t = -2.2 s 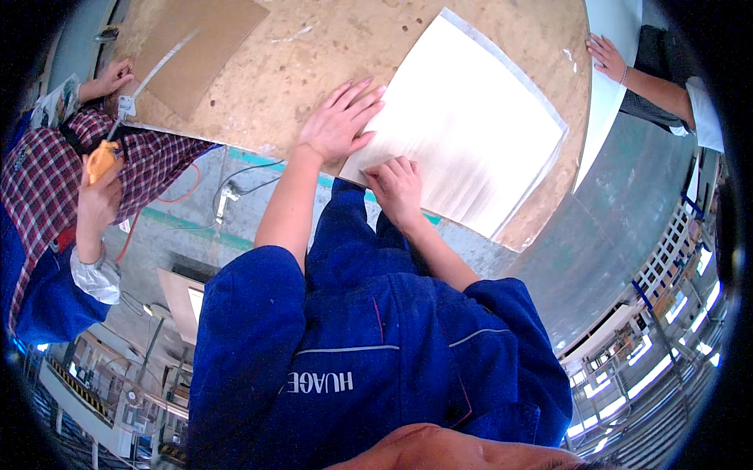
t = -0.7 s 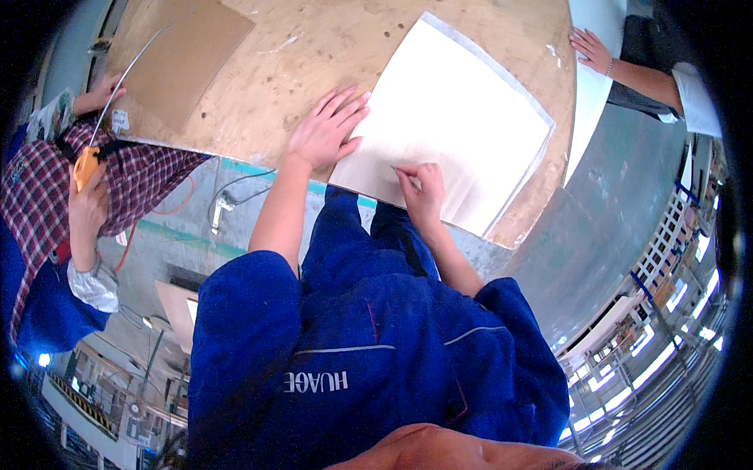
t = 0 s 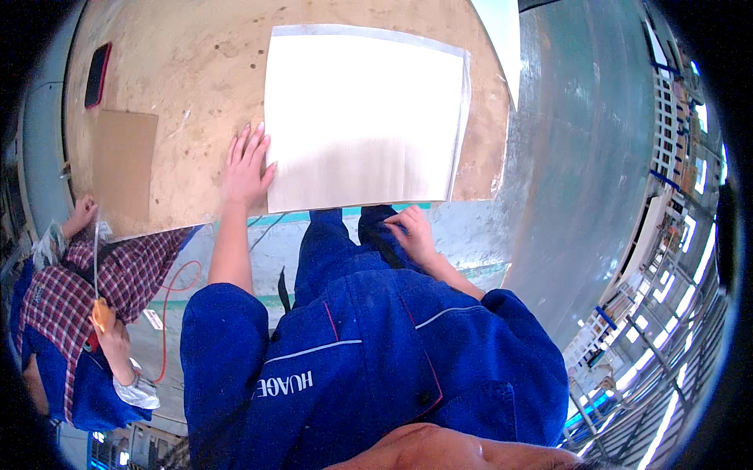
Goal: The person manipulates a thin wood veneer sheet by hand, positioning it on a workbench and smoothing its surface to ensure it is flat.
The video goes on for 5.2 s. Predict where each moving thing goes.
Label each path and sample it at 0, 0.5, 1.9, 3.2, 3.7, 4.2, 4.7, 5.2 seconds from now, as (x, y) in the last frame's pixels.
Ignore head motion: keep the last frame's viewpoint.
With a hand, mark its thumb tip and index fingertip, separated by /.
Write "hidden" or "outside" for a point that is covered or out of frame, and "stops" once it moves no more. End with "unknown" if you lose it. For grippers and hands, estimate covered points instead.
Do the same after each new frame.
pale wood veneer sheet: (364, 115) (364, 115) (365, 123) (373, 121) (380, 127) stops
small metal blade: (387, 223) (430, 202) (410, 187) (416, 152) (417, 195) (385, 190) (368, 179) (362, 178)
left hand: (271, 164)/(267, 135) (263, 164)/(261, 136) (397, 222)/(405, 200) (391, 219)/(406, 200) (401, 195)/(400, 185) (379, 188)/(378, 183) (362, 170)/(357, 161) (344, 175)/(340, 165)
right hand: (389, 226)/(392, 223) (433, 206)/(437, 202) (415, 188)/(418, 185) (421, 156)/(423, 152) (424, 197)/(423, 192) (389, 193)/(392, 186) (371, 190)/(374, 188) (370, 185)/(371, 186)

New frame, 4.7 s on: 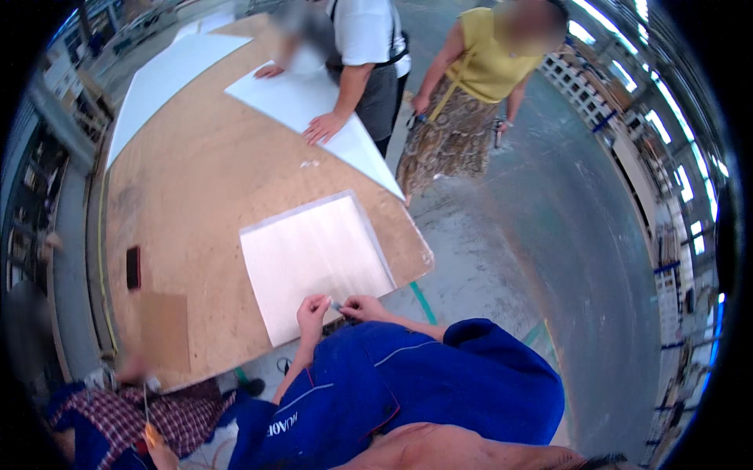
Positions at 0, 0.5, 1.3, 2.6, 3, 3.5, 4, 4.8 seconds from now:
small metal blade: (337, 305) (332, 306) (326, 307) (322, 316) (315, 319) (317, 312) (329, 301) (334, 303)
left hand: (329, 300)/(324, 297) (319, 309)/(315, 305) (280, 395)/(280, 399) (301, 321)/(302, 320) (301, 323)/(303, 323) (233, 275)/(226, 268) (212, 91)/(187, 81) (275, 251)/(277, 256)
right hand: (341, 311)/(345, 311) (338, 308)/(341, 310) (331, 307)/(335, 309) (327, 314)/(328, 318) (321, 314)/(323, 318) (321, 311)/(323, 315) (334, 300)/(333, 303) (338, 303)/(337, 307)

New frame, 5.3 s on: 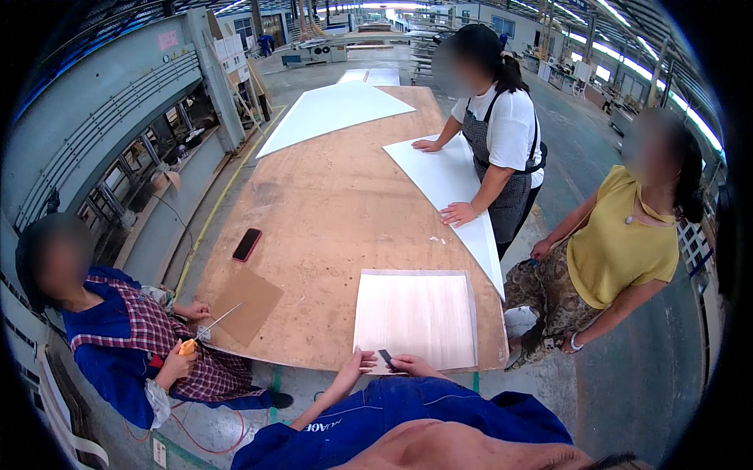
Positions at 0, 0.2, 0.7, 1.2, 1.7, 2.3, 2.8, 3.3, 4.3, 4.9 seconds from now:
small metal blade: (386, 358) (378, 358) (379, 362) (383, 358) (395, 350) (370, 363) (394, 362) (399, 368) (419, 337) (387, 371)
left hand: (362, 351)/(374, 355) (358, 349)/(367, 350) (373, 358)/(372, 360) (375, 357)/(373, 363) (188, 249)/(175, 244) (253, 338)/(257, 344) (385, 360)/(387, 363) (396, 373)/(395, 374) (356, 338)/(359, 318) (357, 340)/(360, 322)
right hand: (392, 360)/(387, 363) (384, 361)/(380, 364) (385, 364)/(382, 367) (393, 362)/(392, 368) (404, 358)/(402, 362) (398, 363)/(396, 367) (403, 371)/(401, 373) (400, 379)/(399, 379) (419, 333)/(416, 331) (385, 367)/(384, 369)

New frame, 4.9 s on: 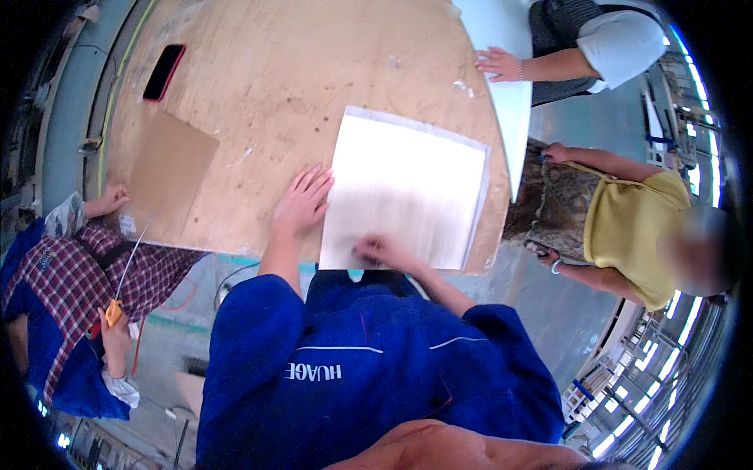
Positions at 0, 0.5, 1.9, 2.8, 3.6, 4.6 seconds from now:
small metal blade: (362, 254) (392, 266) hidden hidden (433, 342) (430, 187)
left hand: (327, 205)/(332, 178) (330, 193)/(334, 169) (317, 181)/(327, 161) (319, 181)/(329, 161) (318, 185)/(329, 166) (326, 193)/(335, 173)
right hand: (361, 248)/(358, 248) (386, 268)/(384, 267) (445, 418)/(440, 418) (472, 320)/(474, 302) (434, 344)/(430, 345) (428, 189)/(428, 187)

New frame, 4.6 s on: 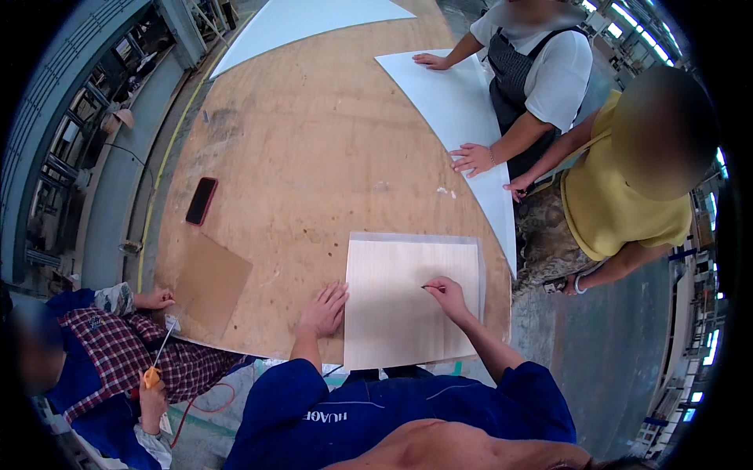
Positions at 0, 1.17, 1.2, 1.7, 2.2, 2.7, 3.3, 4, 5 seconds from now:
small metal blade: (429, 287) (403, 324) (404, 324) (425, 308) (393, 288) (385, 290) (385, 290) (387, 284) (382, 269)
right hand: (428, 289)/(428, 287) (399, 325)/(401, 322) (401, 326)/(403, 323) (426, 312)/(426, 309) (397, 288)/(398, 285) (389, 291)/(389, 289) (388, 291)/(389, 288) (389, 286)/(390, 284) (385, 271)/(387, 269)

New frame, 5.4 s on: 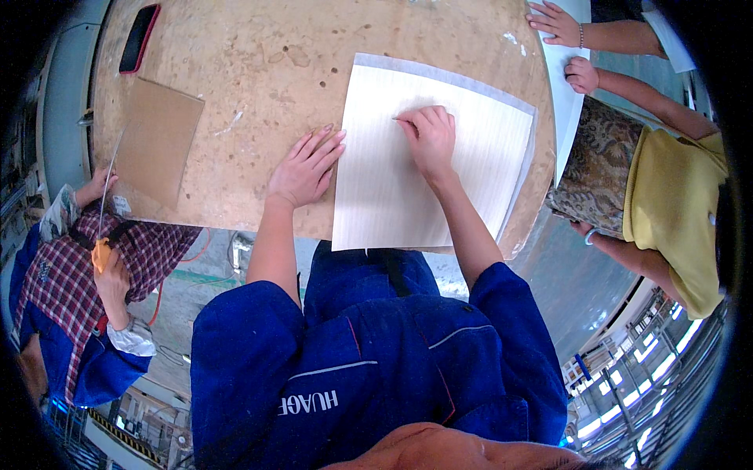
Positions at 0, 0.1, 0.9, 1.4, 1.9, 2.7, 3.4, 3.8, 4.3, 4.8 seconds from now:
small metal blade: (399, 119) (399, 119) (391, 128) (370, 133) (369, 150) (377, 94) (376, 93) (379, 87) (389, 69) (414, 244)
right hand: (403, 122)/(405, 119) (403, 122)/(405, 119) (397, 130)/(400, 127) (373, 140)/(374, 136) (374, 148)/(376, 144) (381, 99)/(383, 96) (381, 94)/(384, 92) (382, 92)/(385, 90) (392, 71)/(395, 70) (416, 242)/(420, 241)

